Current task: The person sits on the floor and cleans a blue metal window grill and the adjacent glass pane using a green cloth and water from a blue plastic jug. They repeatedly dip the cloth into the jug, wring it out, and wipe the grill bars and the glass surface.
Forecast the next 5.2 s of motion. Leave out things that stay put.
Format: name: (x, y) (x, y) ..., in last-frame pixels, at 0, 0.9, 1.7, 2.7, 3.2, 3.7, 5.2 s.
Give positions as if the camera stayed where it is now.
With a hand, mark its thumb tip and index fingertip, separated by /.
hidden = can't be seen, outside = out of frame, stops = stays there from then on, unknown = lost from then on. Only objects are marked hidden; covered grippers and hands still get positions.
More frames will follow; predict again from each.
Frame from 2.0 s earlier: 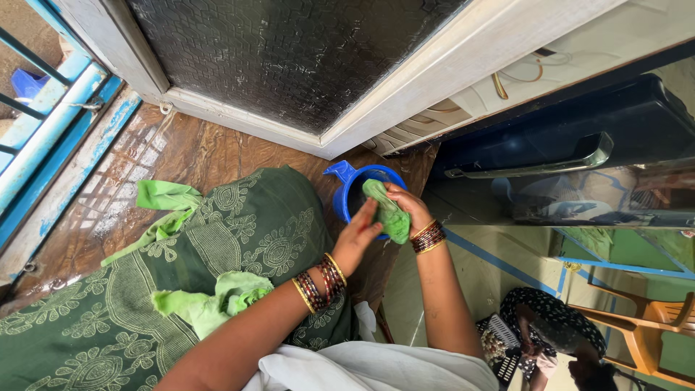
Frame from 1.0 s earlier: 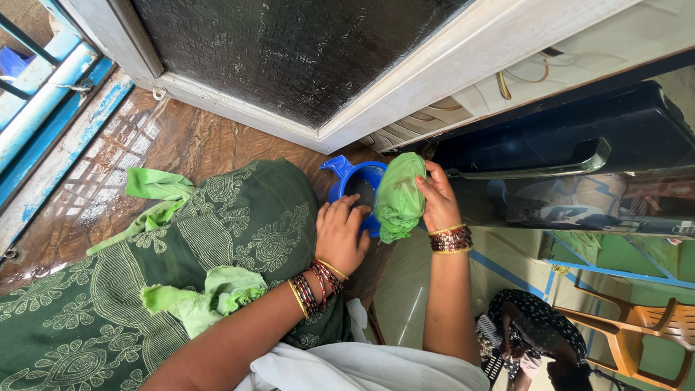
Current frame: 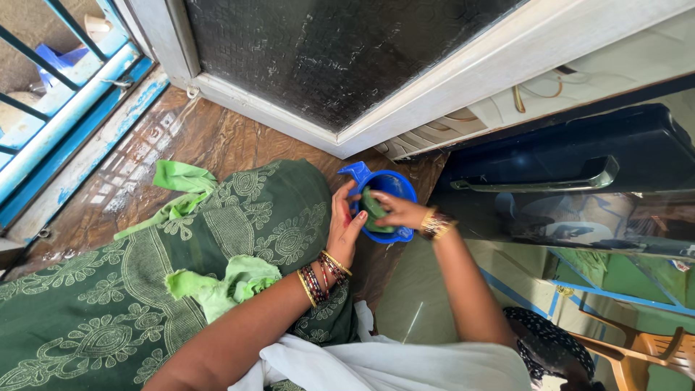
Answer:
green cleaning cloth: (376, 212) (394, 210) (426, 208) (400, 192) (444, 200) hidden (400, 202)
left hand: (365, 213)/(352, 182) (360, 212)/(356, 184) (360, 210)/(358, 185) (369, 216)/(372, 191) (362, 210)/(365, 186) (372, 213)/(374, 196) (388, 211)/(393, 197)
right hand: (379, 224)/(367, 194) (421, 216)/(399, 211) (466, 233)/(448, 184) (428, 221)/(427, 184) (482, 201)/(489, 186) (365, 212)/(362, 204) (423, 207)/(418, 199)

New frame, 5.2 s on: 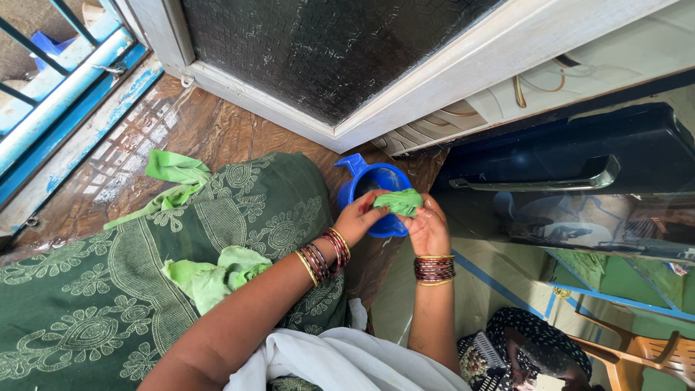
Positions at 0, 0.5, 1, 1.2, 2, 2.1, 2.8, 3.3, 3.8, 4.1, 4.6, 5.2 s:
green cleaning cloth: (399, 202) (398, 211) (400, 205) (396, 210) (395, 200) (399, 201) (408, 212) (397, 211) (331, 181) (281, 158) (174, 110) (126, 157)
left hand: (386, 210)/(391, 196) (393, 232)/(391, 211) (393, 229)/(392, 207) (392, 231)/(394, 212) (352, 181)/(381, 186) (348, 180)/(385, 185) (375, 205)/(387, 190) (391, 242)/(390, 235) (390, 233)/(384, 235) (359, 229)/(363, 228) (125, 155)/(129, 146) (130, 155)/(120, 157)
right hand: (421, 208)/(417, 200) (409, 196)/(400, 191) (402, 193)/(405, 187) (412, 189)/(401, 196) (412, 201)/(403, 187) (415, 202)/(410, 186) (426, 206)/(420, 179) (408, 188)/(398, 187) (398, 186)/(396, 207) (381, 200)/(389, 200) (167, 117)/(168, 90) (147, 172)/(153, 161)

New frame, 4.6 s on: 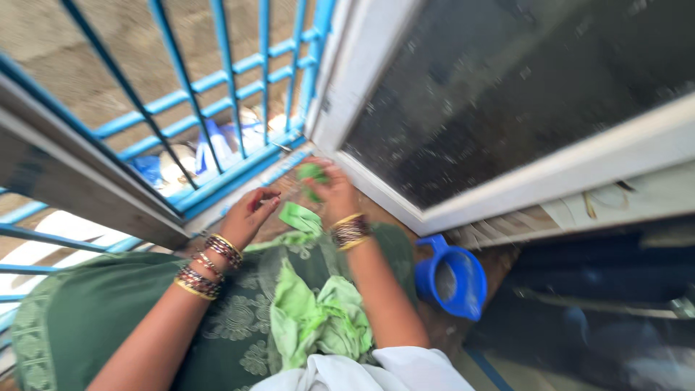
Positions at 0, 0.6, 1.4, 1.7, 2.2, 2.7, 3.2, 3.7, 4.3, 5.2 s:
green cleaning cloth: (311, 178) (260, 205) (286, 204) (258, 185) (250, 204) (278, 197) (263, 198) (250, 212) (263, 195) (267, 198)
left hand: (275, 203)/(276, 198) (266, 204)/(258, 204) (265, 215)/(268, 212) (226, 197)/(218, 185) (236, 189)/(243, 176) (250, 212)/(246, 190) (226, 196)/(234, 186) (236, 193)/(253, 202) (223, 183)/(218, 184) (230, 199)/(224, 196)
right hand: (305, 182)/(310, 165) (269, 218)/(274, 210) (318, 175)/(314, 175) (304, 188)/(305, 179) (265, 206)/(268, 203) (316, 170)/(312, 174) (306, 194)/(304, 185) (263, 209)/(259, 195) (301, 176)/(306, 177) (300, 200)/(296, 182)

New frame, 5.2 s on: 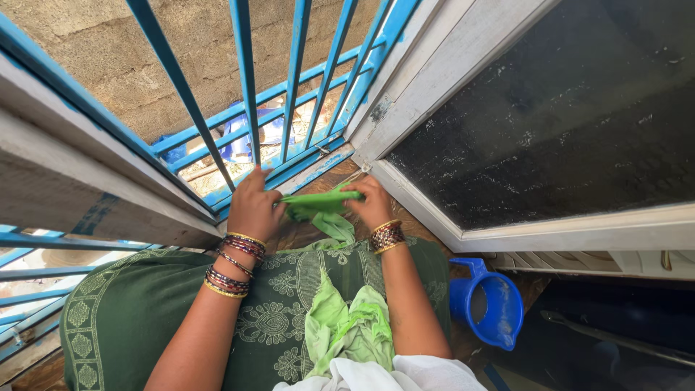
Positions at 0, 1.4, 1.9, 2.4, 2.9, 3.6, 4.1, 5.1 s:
green cleaning cloth: (317, 202) (294, 199) (320, 185) (310, 199) (319, 198) (298, 179) (235, 225) (250, 233)
left hand: (284, 202)/(278, 198) (272, 203)/(264, 172) (326, 232)/(331, 207) (301, 201)/(302, 195) (284, 192)/(267, 176) (223, 182)/(231, 166) (190, 179)/(225, 164) (185, 177)/(220, 169)
right hand: (345, 205)/(344, 187) (322, 199)/(327, 208) (338, 187)/(332, 177) (318, 200)/(316, 185) (330, 191)/(325, 181) (295, 192)/(301, 177) (237, 242)/(228, 228) (257, 226)/(245, 215)

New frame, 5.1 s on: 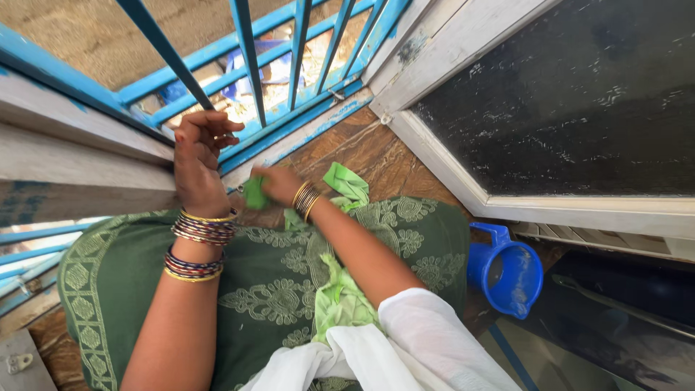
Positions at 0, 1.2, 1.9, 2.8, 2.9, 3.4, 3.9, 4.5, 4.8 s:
green cleaning cloth: (255, 191) (288, 144) (247, 173) (311, 133) (318, 129) (348, 111) (336, 113) (309, 165) (312, 174)
left hand: (175, 133)/(219, 122) (225, 204)/(235, 198) (236, 198)/(241, 191) (296, 159)/(288, 133) (296, 160)/(288, 135) (296, 161)/(290, 145) (297, 159)/(291, 145) (283, 156)/(282, 148) (303, 172)/(308, 150)
right hand: (263, 183)/(249, 171) (285, 142)/(292, 146) (245, 181)/(247, 161) (251, 165)/(250, 153) (279, 151)/(282, 139) (349, 112)/(356, 106) (330, 122)/(336, 109) (310, 148)/(307, 144) (329, 160)/(314, 154)

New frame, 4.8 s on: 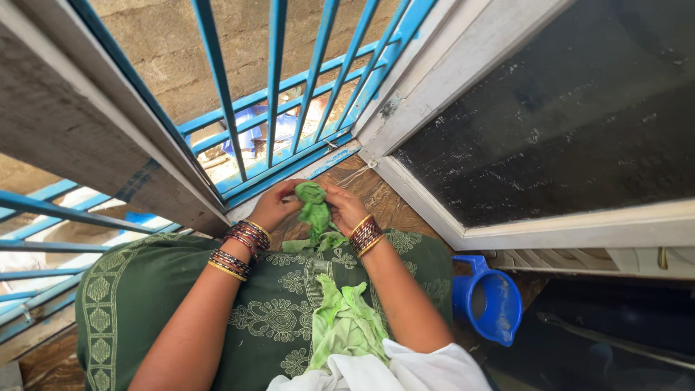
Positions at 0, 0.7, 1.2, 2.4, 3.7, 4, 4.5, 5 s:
green cleaning cloth: (312, 205) (295, 194) (336, 195) (341, 164) (329, 168) (338, 157) stops
left hand: (304, 203)/(308, 185) (284, 178)/(285, 180) (292, 195)/(284, 185) (246, 165)/(272, 169) (254, 167)/(278, 173) (257, 167)/(280, 174) (264, 168)/(286, 174) (266, 167)/(287, 174)
right hand: (326, 194)/(313, 189) (306, 198)/(301, 193) (346, 176)/(347, 174) (328, 176)/(339, 156) (334, 174)/(335, 157) (336, 162)/(355, 142) (333, 161)/(343, 151) (348, 156)/(352, 151)

